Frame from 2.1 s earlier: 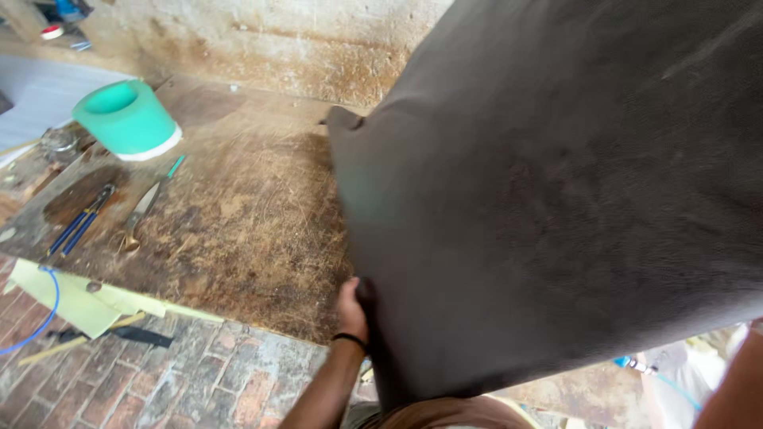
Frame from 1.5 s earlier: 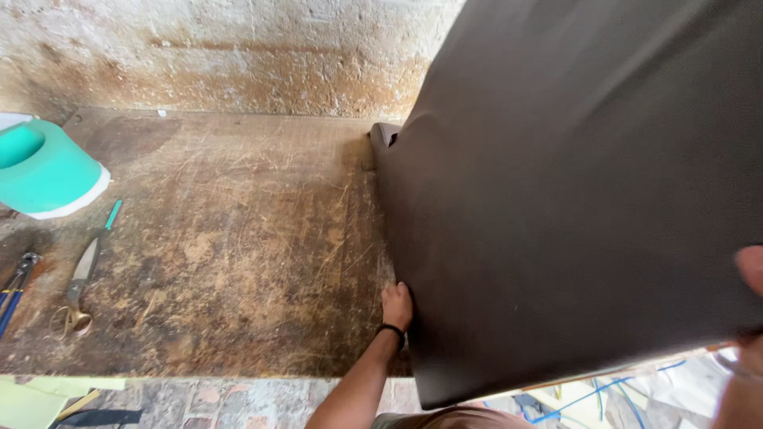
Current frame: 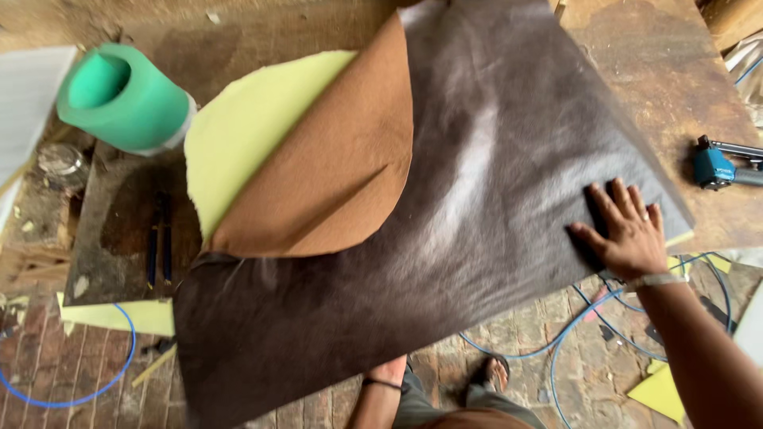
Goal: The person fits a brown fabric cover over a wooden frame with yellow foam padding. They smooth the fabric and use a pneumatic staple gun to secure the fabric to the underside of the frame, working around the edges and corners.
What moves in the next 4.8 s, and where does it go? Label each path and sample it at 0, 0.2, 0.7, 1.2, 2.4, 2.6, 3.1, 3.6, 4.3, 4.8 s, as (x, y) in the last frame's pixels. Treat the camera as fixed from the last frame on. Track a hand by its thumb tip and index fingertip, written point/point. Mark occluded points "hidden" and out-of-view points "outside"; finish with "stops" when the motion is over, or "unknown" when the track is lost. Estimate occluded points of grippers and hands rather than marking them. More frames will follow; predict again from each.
brown leather-like fabric cover: (435, 214) (441, 200) (452, 176) (445, 181) (434, 214) (393, 243) (357, 223) (404, 258) (404, 251) (389, 234)
wooden frame with yellow foam padding: (256, 131) (272, 148) (279, 134) hidden hidden hidden hidden (599, 411) (678, 322) (568, 365)
left hand: (366, 325)/(379, 306) (383, 330)/(395, 317) (339, 245)/(330, 198) (234, 144)/(229, 144) (433, 187)/(402, 151) (495, 219)/(463, 179) (579, 293)/(531, 240) (577, 299)/(576, 300) (615, 311)/(581, 297) (574, 297)/(576, 302)
right hand: (578, 230)/(598, 188) (574, 225)/(595, 183) (560, 219)/(584, 179) (571, 209)/(608, 184) (588, 130)/(618, 99) (579, 153)/(583, 141) (593, 230)/(590, 211) (631, 310)/(655, 241) (626, 285)/(612, 272) (617, 284)/(619, 287)

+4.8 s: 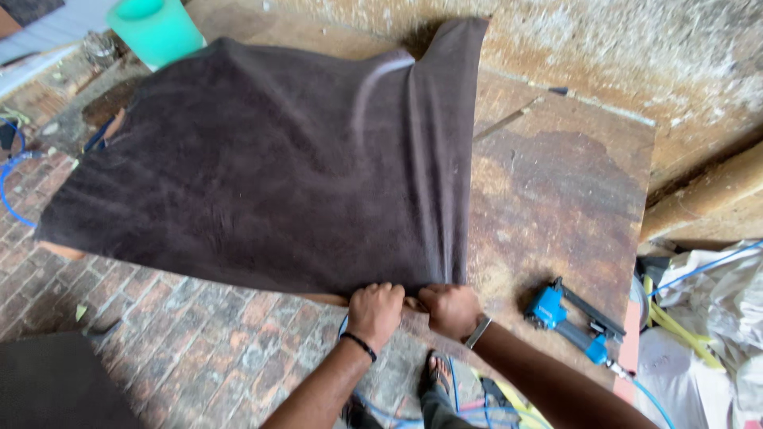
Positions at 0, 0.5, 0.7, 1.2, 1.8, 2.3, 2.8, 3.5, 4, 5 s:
brown leather-like fabric cover: (286, 167) (292, 179) (286, 180) (287, 166) (267, 155) (263, 155) (254, 165) (309, 193) (296, 183) (300, 181)
wooden frame with yellow foam padding: (334, 298) (346, 312) (417, 323) hidden hidden hidden hidden hidden (395, 280) (458, 189)
blue pneumatic staple gun: (570, 322) (570, 322) (570, 322) (570, 322) (541, 310) (415, 362) (418, 358) (550, 344) (577, 302) (577, 302)
left hand: (396, 295)/(395, 299) (409, 309)/(406, 314) (420, 331)/(405, 315) (429, 311)/(449, 279) (423, 304)/(419, 293) (413, 305)/(419, 298) (413, 307)/(422, 299) (445, 333)/(457, 298) (334, 359)/(351, 315) (451, 200)/(439, 196)
right hand: (431, 301)/(429, 303) (448, 319)/(444, 316) (445, 323)/(444, 319) (440, 335)/(441, 325) (518, 334)/(541, 313) (422, 393)/(418, 354) (429, 381)/(420, 343) (537, 363)/(548, 334) (493, 243)/(493, 214) (465, 182)/(465, 172)

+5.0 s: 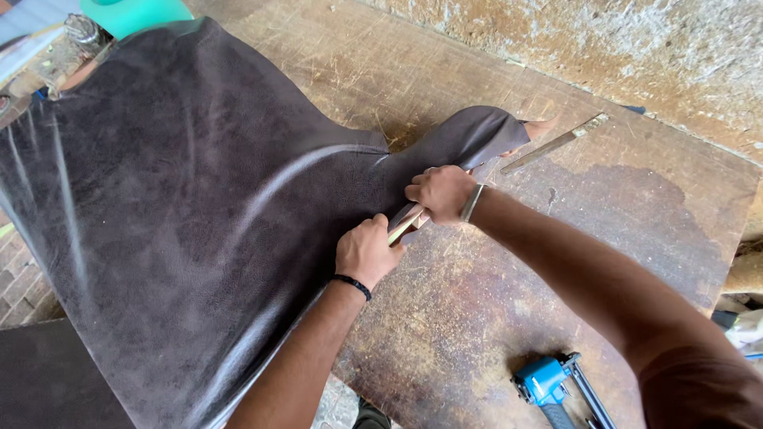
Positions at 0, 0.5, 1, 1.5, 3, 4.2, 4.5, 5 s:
brown leather-like fabric cover: (179, 214) (182, 201) (186, 187) (220, 148) (213, 172) (245, 123) (254, 120) (253, 113)
wooden frame with yellow foam padding: (403, 226) hidden hidden hidden (408, 195) stops
blue pneumatic staple gun: (558, 387) (558, 387) (558, 387) (558, 387) (447, 254) stops
left hand: (393, 240)/(380, 233) (388, 247)/(378, 244) (404, 161)/(397, 161) (421, 193)/(437, 160) (413, 209)/(443, 166) (459, 131)/(440, 92) (453, 124)/(434, 85) (449, 86)/(446, 109)
right hand: (423, 213)/(425, 200) (420, 204)/(425, 209) (421, 218)/(426, 220) (436, 202)/(448, 184) (439, 244)/(444, 249) (448, 211)/(463, 203) (473, 103)/(476, 116) (480, 124)/(481, 127)

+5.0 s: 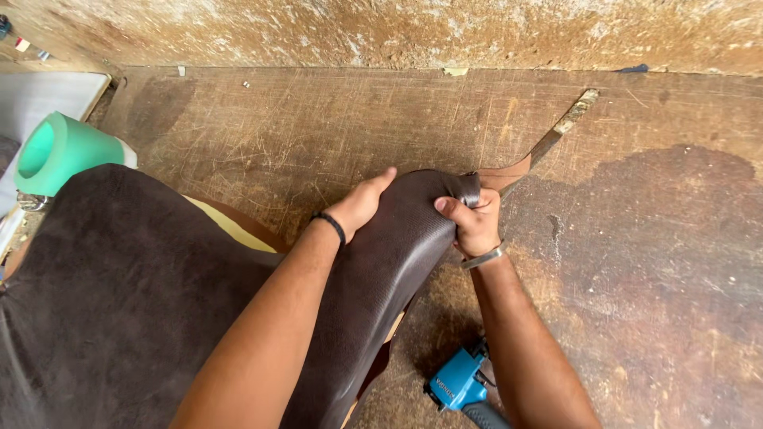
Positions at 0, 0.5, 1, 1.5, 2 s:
brown leather-like fabric cover: (149, 316) (143, 313) (136, 332) (148, 326) (143, 329)
blue pneumatic staple gun: (465, 384) (465, 384) (465, 384) (453, 396) (475, 281)
left hand: (389, 166)/(398, 182) (429, 189)/(426, 150) (435, 209)/(414, 170) (434, 219)/(418, 176) (431, 223)/(416, 176)
right hand: (440, 203)/(443, 206) (451, 192)/(436, 196) (441, 193)/(435, 204) outside/(466, 374) (469, 279)/(465, 271)

